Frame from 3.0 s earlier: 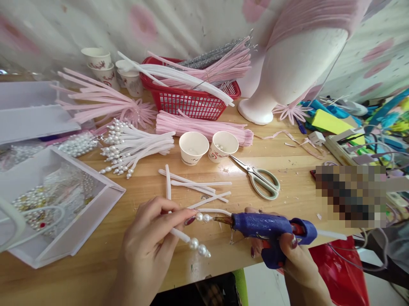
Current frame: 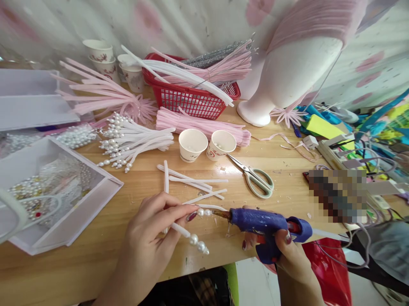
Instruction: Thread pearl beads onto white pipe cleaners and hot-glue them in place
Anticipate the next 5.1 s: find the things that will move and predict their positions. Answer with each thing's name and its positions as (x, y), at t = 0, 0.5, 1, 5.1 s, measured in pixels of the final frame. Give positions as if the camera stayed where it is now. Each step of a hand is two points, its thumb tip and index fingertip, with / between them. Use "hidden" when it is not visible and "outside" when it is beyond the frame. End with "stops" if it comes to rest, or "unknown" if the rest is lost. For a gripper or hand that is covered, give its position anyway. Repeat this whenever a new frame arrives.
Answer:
blue hot glue gun: (265, 224) (270, 211) (314, 186) (284, 180)
white pipe cleaner with pearl tips: (182, 229) (173, 231) (164, 207) (199, 224)
left hand: (182, 216)/(198, 210) (188, 216)/(196, 217) (173, 209)/(183, 203) (166, 205)/(165, 211)
right hand: (275, 232)/(244, 245) (261, 208)/(244, 223) (290, 185)/(292, 188) (188, 221)/(192, 243)

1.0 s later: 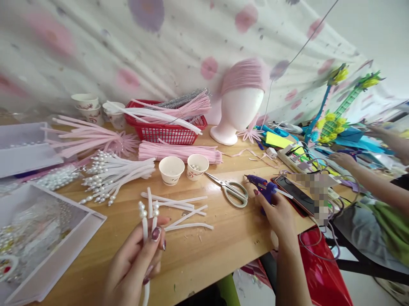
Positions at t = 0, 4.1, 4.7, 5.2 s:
white pipe cleaner with pearl tips: (148, 229) (180, 238) (190, 249) (191, 248)
left hand: (156, 229)/(166, 223) (150, 226)/(149, 233) (164, 243)/(165, 247) (165, 246)/(169, 244)
right hand: (257, 191)/(261, 194) (169, 236)/(176, 259) (185, 249)/(193, 272) (184, 254)/(192, 273)

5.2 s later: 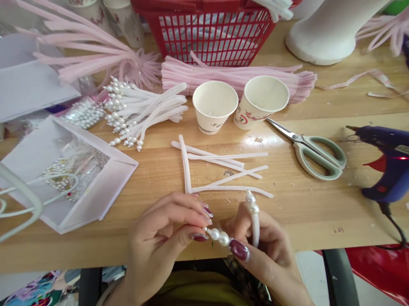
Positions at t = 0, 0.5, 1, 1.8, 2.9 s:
white pipe cleaner with pearl tips: (245, 239) (244, 238) (241, 239) (240, 235) (246, 211)
left hand: (203, 226)/(210, 226) (200, 226)/(209, 229) (195, 228)/(208, 240) (204, 223)/(213, 229) (156, 239)/(167, 240)
right hand: (233, 242)/(239, 258) (231, 240)/(239, 254) (226, 239)/(233, 252) (224, 235)/(227, 242) (249, 209)/(223, 204)

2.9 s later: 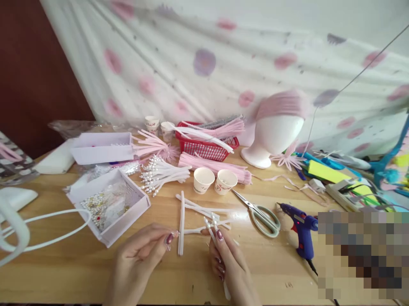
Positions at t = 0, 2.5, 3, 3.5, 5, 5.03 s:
folded white pipe cleaner: (182, 224) hidden (229, 248) (230, 241) (216, 260) (215, 261)

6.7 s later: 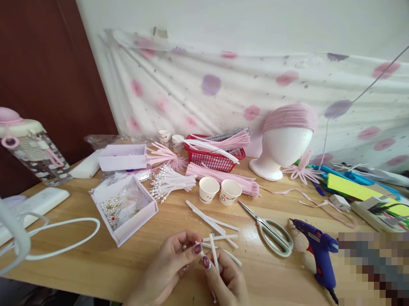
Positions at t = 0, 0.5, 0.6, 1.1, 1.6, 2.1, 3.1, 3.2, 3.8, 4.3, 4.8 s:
folded white pipe cleaner: (213, 259) (209, 261) (206, 268) (204, 270) (201, 262) (202, 262) (221, 229) (222, 228) (225, 219) (229, 219) (213, 211)
large pearl bead: (201, 250) (204, 246) (198, 253) (195, 252) (192, 251) (194, 250) (216, 220) (216, 220) (219, 214) (224, 212) (204, 205)
large pearl bead: hidden hidden hidden (187, 226) (190, 234) (190, 234) (219, 218) (220, 217) (223, 210) (227, 209) (209, 202)
left hand: (203, 246)/(200, 244) (184, 226)/(187, 217) (186, 216)/(186, 221) (193, 222)/(190, 225) (190, 224)/(192, 237) (190, 225)/(191, 238) (203, 184)/(213, 185) (203, 185)/(213, 185) unknown
right hand: (206, 255)/(204, 274) (213, 252)/(202, 265) (209, 255)/(201, 274) (203, 248)/(199, 273) (199, 242)/(196, 272) (201, 242)/(197, 269) (224, 216)/(216, 239) (225, 215)/(217, 238) (227, 206)/(222, 229) (231, 208)/(225, 227) (209, 201)/(205, 220)

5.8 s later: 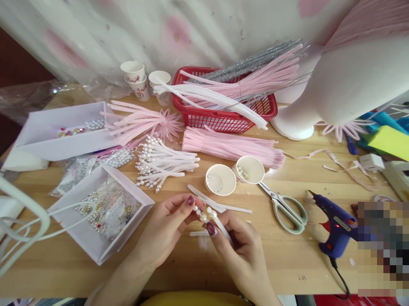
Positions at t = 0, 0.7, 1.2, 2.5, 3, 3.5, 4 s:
folded white pipe cleaner: (222, 232) (226, 235) (226, 237) (239, 229) (245, 241) (253, 240) (247, 240)
large pearl bead: (203, 218) (206, 222) (206, 223) (227, 219) (233, 234) hidden hidden
large pearl bead: (213, 214) (216, 218) (216, 219) (240, 214) (246, 226) hidden hidden
small pearl bead: (196, 208) (199, 215) (198, 215) (222, 214) (228, 227) hidden hidden
left hand: (199, 199)/(201, 205) (202, 201)/(205, 213) (202, 202)/(205, 213) (220, 183)/(223, 181) (234, 181)/(228, 174) (216, 183)/(226, 195) (224, 185)/(224, 180)
right hand: (211, 222)/(219, 245) (215, 226)/(223, 250) (215, 227)/(222, 250) (241, 225)/(223, 233) (248, 237)/(225, 246) (259, 229)/(239, 236) (252, 232)/(236, 244)

